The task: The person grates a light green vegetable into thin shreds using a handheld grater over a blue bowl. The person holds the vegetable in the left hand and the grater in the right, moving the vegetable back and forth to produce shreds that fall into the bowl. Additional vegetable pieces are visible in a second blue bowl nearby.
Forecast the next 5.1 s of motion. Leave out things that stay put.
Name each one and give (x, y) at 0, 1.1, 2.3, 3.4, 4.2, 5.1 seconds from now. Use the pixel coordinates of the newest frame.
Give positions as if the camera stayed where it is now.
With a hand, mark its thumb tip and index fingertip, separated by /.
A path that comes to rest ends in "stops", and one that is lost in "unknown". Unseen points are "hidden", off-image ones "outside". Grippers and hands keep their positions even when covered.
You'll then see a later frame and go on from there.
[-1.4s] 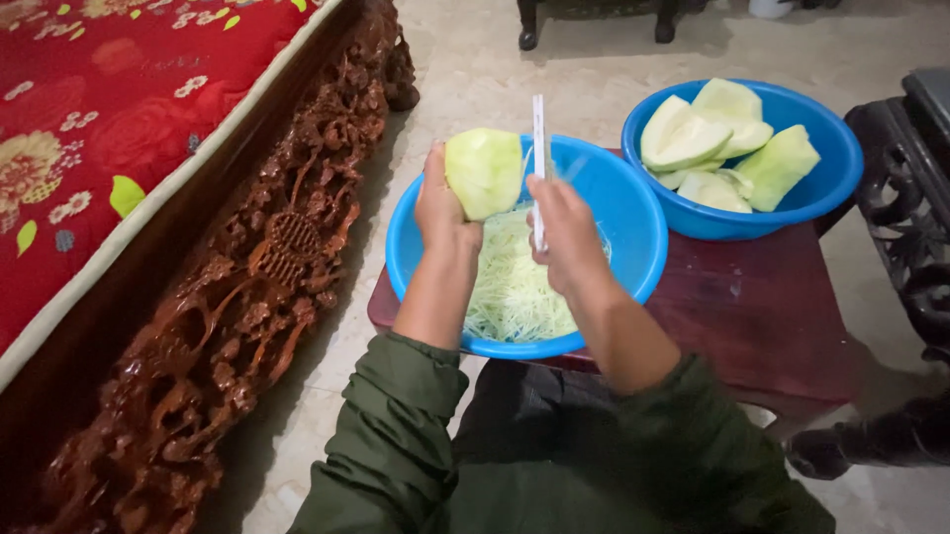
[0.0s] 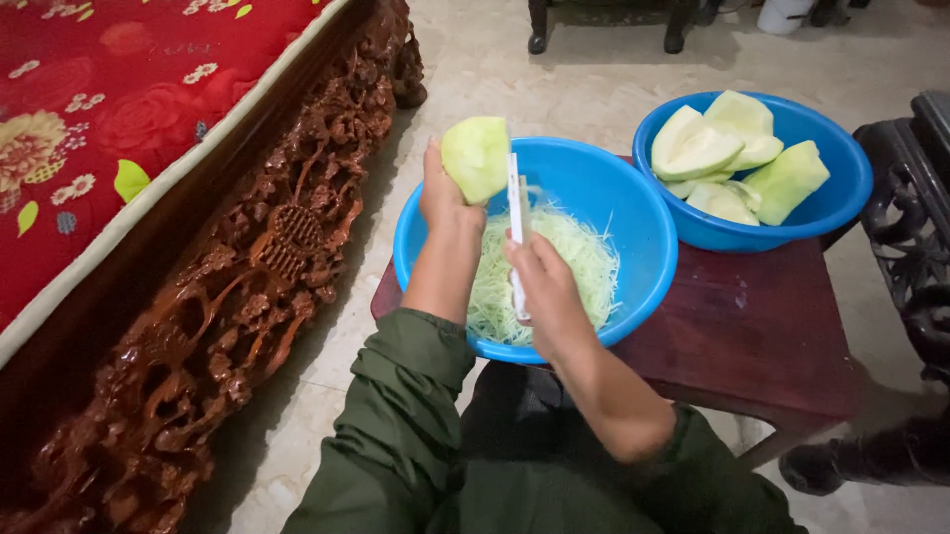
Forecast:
peeled light green vegetable chunk: (475, 157) (476, 158) (497, 181) (467, 154) (505, 186) (498, 170)
white handheld grater: (518, 234) (527, 225) (550, 179) (512, 232) (547, 161) (551, 184)
left hand: (434, 145)/(451, 151) (435, 142)/(456, 143) (460, 151)/(470, 161) (428, 137)/(440, 149) (470, 152)/(481, 165) (461, 143)/(474, 150)
right hand: (511, 240)/(508, 236) (528, 231)/(515, 234) (542, 185)/(538, 196) (509, 243)/(508, 238) (540, 165)/(536, 175) (544, 190)/(540, 196)

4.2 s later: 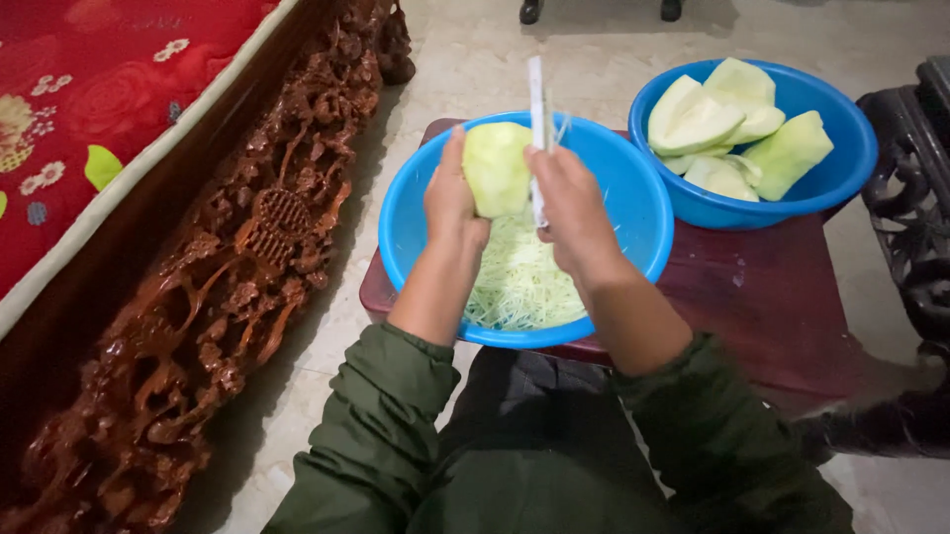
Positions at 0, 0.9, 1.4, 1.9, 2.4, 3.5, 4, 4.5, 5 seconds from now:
peeled light green vegetable chunk: (497, 168) (489, 151) (454, 127) (467, 136) (460, 132) (460, 134) (484, 167) stops
white handheld grater: (540, 141) (545, 166) (501, 214) (510, 212) (504, 211) (504, 215) (518, 146) (526, 139) (528, 145)
left hand: (459, 132)/(471, 146) (450, 123)/(464, 131) (412, 108)/(429, 119) (427, 126)/(445, 126) (421, 117)/(440, 120) (419, 117)/(436, 126) (449, 129)/(465, 139) (458, 127)/(470, 138) (458, 126)/(471, 138)
right hand: (533, 146)/(529, 156) (537, 173)/(534, 179) (494, 231)/(495, 223) (503, 234)/(504, 228) (492, 237)/(495, 232) (497, 240)/(497, 243) (509, 156)/(500, 156) (515, 153)/(521, 149) (514, 161)/(520, 155)

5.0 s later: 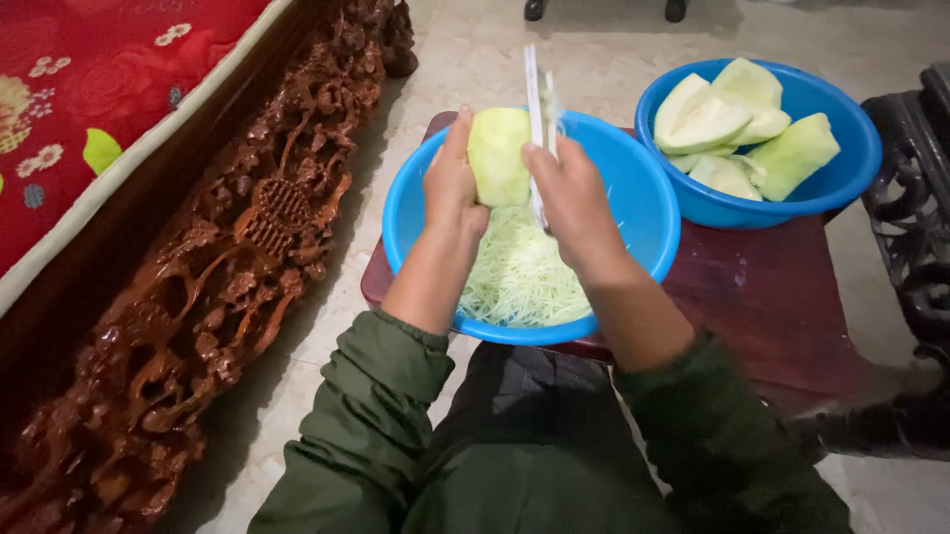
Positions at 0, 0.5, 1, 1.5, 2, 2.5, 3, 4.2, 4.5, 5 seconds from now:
peeled light green vegetable chunk: (499, 156) (472, 133) (461, 201) stops
white handheld grater: (539, 133) (533, 181) (544, 149) (555, 152) (570, 136) (563, 134) (581, 99) (534, 139) (538, 131) (552, 151)
left hand: (468, 113)/(479, 126) (433, 99)/(440, 112) (508, 193)/(498, 189) (541, 136)/(531, 117) (524, 122)/(534, 118) (548, 136)/(534, 113) (489, 112)/(500, 89) (503, 138)/(505, 122) (514, 126)/(510, 123) (518, 147)/(517, 140)
right hand: (526, 149)/(530, 144) (526, 199)/(525, 186) (545, 194)/(566, 141) (562, 193)/(576, 141) (569, 186)/(589, 133) (567, 190)/(586, 136) (583, 155)/(608, 121) (745, 227)/(751, 203) (738, 231)/(761, 191) (597, 175)/(590, 158)

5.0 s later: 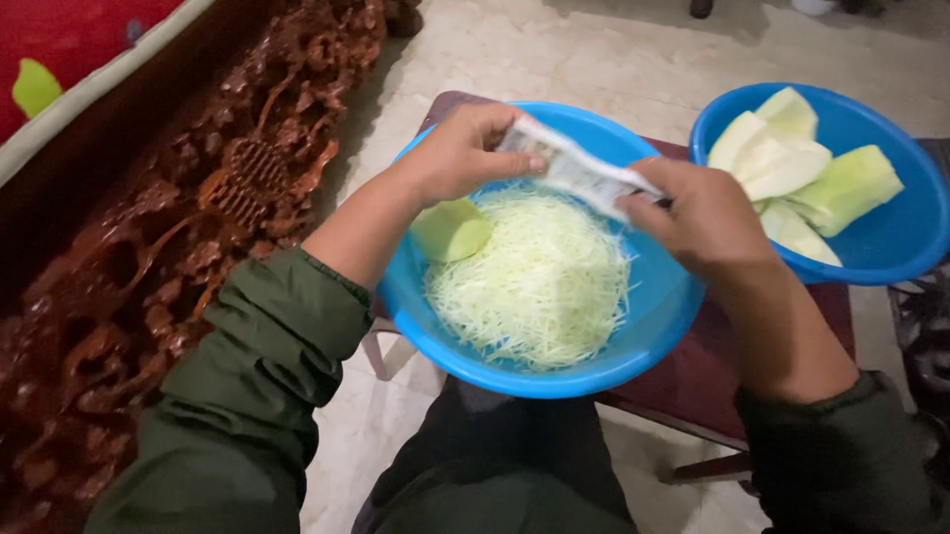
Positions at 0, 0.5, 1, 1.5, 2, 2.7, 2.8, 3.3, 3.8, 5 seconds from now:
peeled light green vegetable chunk: (450, 230) (450, 230) (450, 230) (450, 230) (450, 230) (471, 211) (479, 196) (551, 195) (613, 162) (596, 148)
white handheld grater: (579, 171) (651, 132) (719, 122) (734, 118) (722, 128) (592, 204) (589, 199) (588, 206) (586, 215) (586, 215)
left hand: (541, 163)/(541, 154) (507, 251)/(529, 166) (548, 264)/(576, 195) (634, 315)/(629, 286) (576, 254)/(619, 205) (484, 232)/(502, 169) (497, 207)/(505, 144) (542, 122)/(550, 113) (506, 254)/(516, 207) (596, 171)/(594, 155)
right hand: (625, 203)/(618, 181) (650, 178)/(650, 161) (702, 163)/(692, 148) (709, 162)/(698, 157) (703, 160)/(690, 148) (626, 194)/(624, 179) (630, 193)/(631, 178) (560, 191)/(573, 167) (640, 137)/(645, 140) (654, 131)/(623, 129)

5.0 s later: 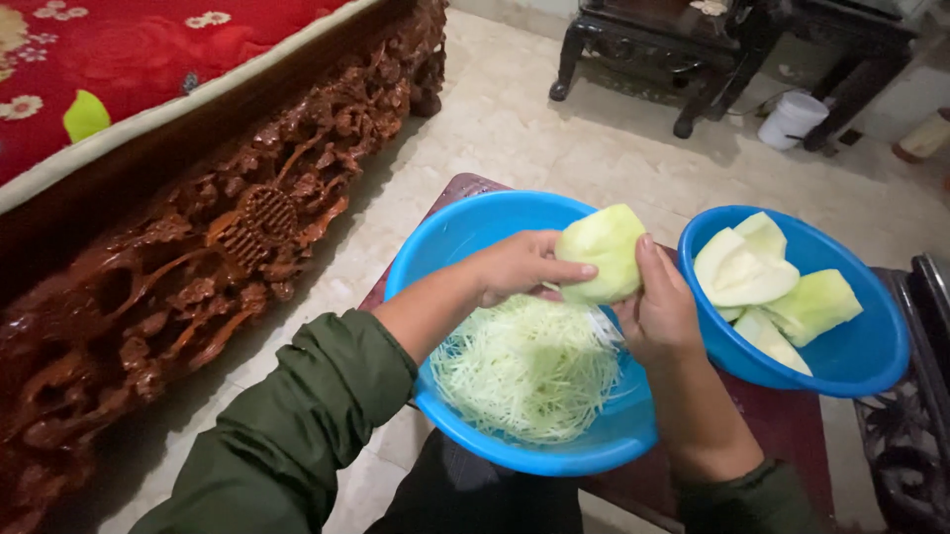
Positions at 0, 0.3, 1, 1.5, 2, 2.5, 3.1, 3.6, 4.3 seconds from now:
peeled light green vegetable chunk: (601, 254) (537, 210) (474, 224) (546, 288) (533, 270) (526, 255) (524, 249) (534, 251) (522, 240)
white handheld grater: (601, 323) (601, 323) (581, 261) (602, 259) (588, 257) (591, 287) (572, 319) (582, 305) (566, 349)
left hand: (598, 271)/(595, 255) (540, 203)/(539, 194) (461, 205)/(480, 210) (550, 271)/(531, 240) (537, 226)/(518, 218) (535, 204)/(512, 198) (518, 196)/(500, 196) (527, 195)/(522, 198) (497, 188)/(497, 200)
right hand: (648, 241)/(620, 236) (593, 277)/(601, 264) (578, 285)/(577, 269) (593, 274)/(576, 261) (585, 258)/(565, 255) (590, 278)/(564, 287) (570, 312)/(551, 307) (577, 302)/(550, 297) (557, 340)/(540, 330)

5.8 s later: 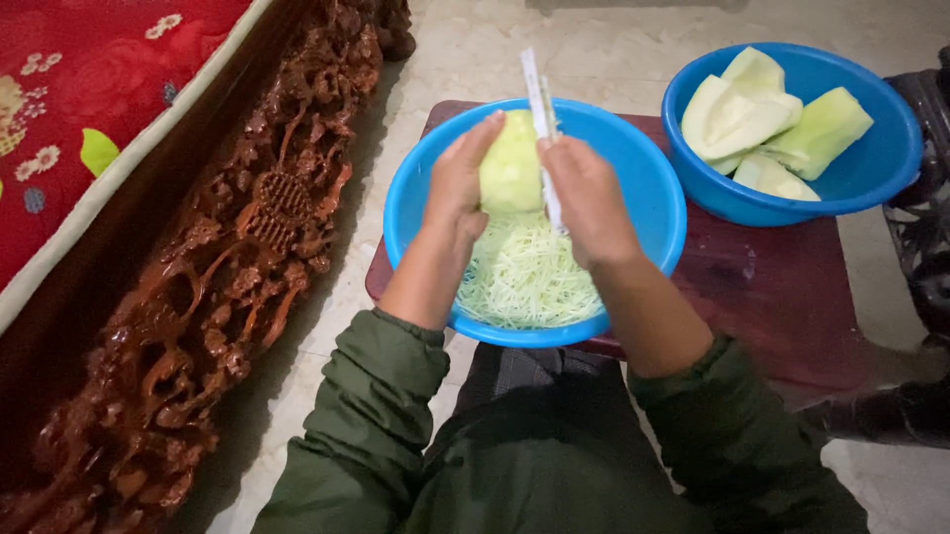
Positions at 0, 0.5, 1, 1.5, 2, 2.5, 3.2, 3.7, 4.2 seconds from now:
peeled light green vegetable chunk: (509, 163) (502, 159) (513, 170) (515, 166) (517, 173) (499, 150) (503, 157) (494, 156) (481, 148)
white handheld grater: (545, 139) (535, 140) (547, 135) (552, 139) (551, 144) (548, 156) (556, 163) (549, 161) (546, 186)
left hand: (502, 119)/(503, 127) (491, 117)/(499, 126) (509, 122)/(508, 129) (507, 124)/(511, 130) (508, 129)/(518, 134) (475, 98)/(489, 117) (489, 109)/(500, 119) (479, 110)/(486, 124) (459, 104)/(468, 119)
right hand: (545, 142)/(537, 145) (535, 144)/(529, 152) (549, 133)/(543, 137) (555, 139)/(545, 148) (553, 143)/(547, 146) (547, 154)/(540, 161) (555, 165)/(539, 169) (546, 163)/(537, 169) (549, 192)/(533, 201)

